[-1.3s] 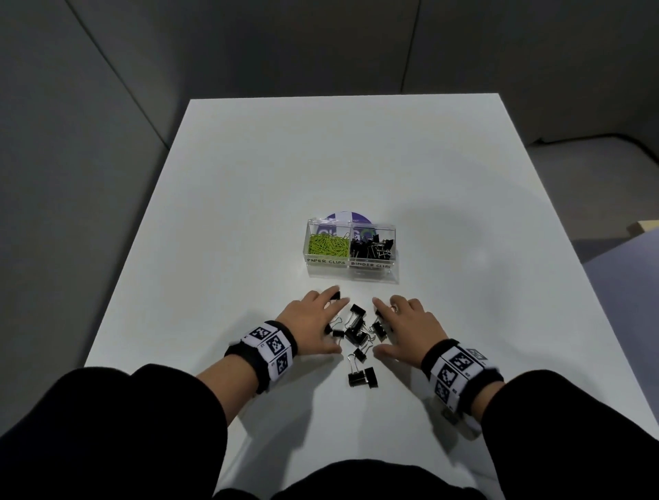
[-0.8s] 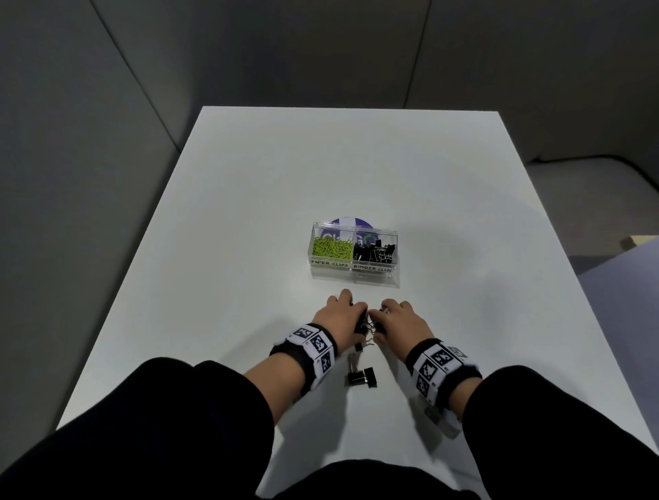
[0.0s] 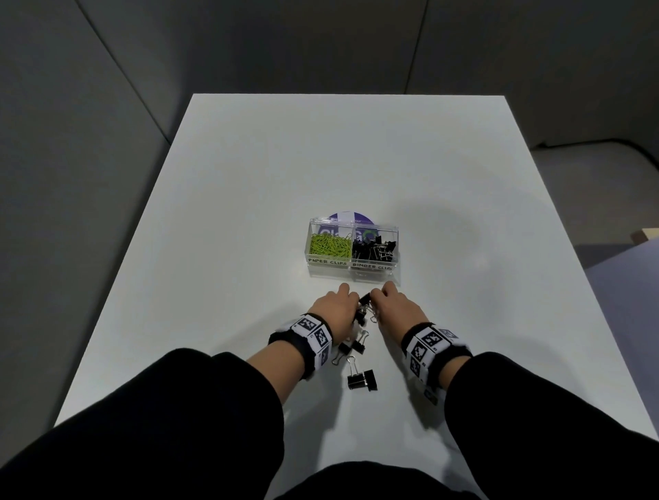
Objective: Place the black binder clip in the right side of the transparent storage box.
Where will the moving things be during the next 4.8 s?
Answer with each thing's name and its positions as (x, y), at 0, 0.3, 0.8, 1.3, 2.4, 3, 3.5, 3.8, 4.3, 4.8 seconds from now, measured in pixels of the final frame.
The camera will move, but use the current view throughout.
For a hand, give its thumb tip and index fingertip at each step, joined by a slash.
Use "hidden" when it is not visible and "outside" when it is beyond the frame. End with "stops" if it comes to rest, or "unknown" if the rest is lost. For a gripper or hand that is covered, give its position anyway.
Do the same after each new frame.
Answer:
black binder clip: (366, 299) (364, 286) (364, 286) (364, 286) (401, 324) hidden hidden hidden hidden hidden
bunch of black binder clips: hidden hidden (342, 283) (370, 231) (371, 242) stops
left hand: (349, 318)/(348, 301) (340, 308)/(345, 300) (340, 285)/(347, 278) (368, 231)/(377, 221) (327, 329)/(333, 320) (348, 363)/(347, 337) (334, 343)/(331, 336) (335, 333)/(337, 327) (369, 345)/(362, 332) (334, 317)/(342, 302)
right hand: (385, 318)/(376, 302) (385, 309)/(382, 301) (388, 253)/(382, 247) (395, 236)/(389, 228) (406, 316)/(405, 312) (361, 399)/(367, 366) (361, 381)/(360, 360) (367, 380)/(360, 361) (400, 363)/(397, 351) (374, 292)/(376, 301)

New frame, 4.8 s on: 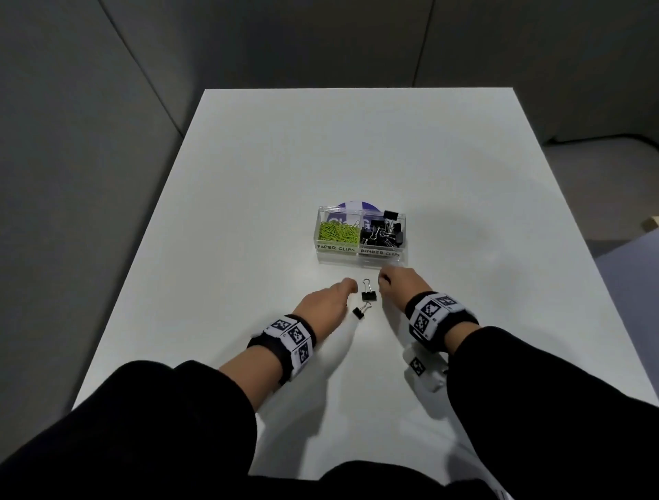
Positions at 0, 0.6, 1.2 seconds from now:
black binder clip: (358, 312) (367, 296) (337, 264)
left hand: (342, 300)/(351, 286) (366, 307)/(358, 303) (339, 268)/(345, 256)
right hand: (382, 277)/(384, 286) (372, 300)/(380, 297) (388, 224)/(382, 221)

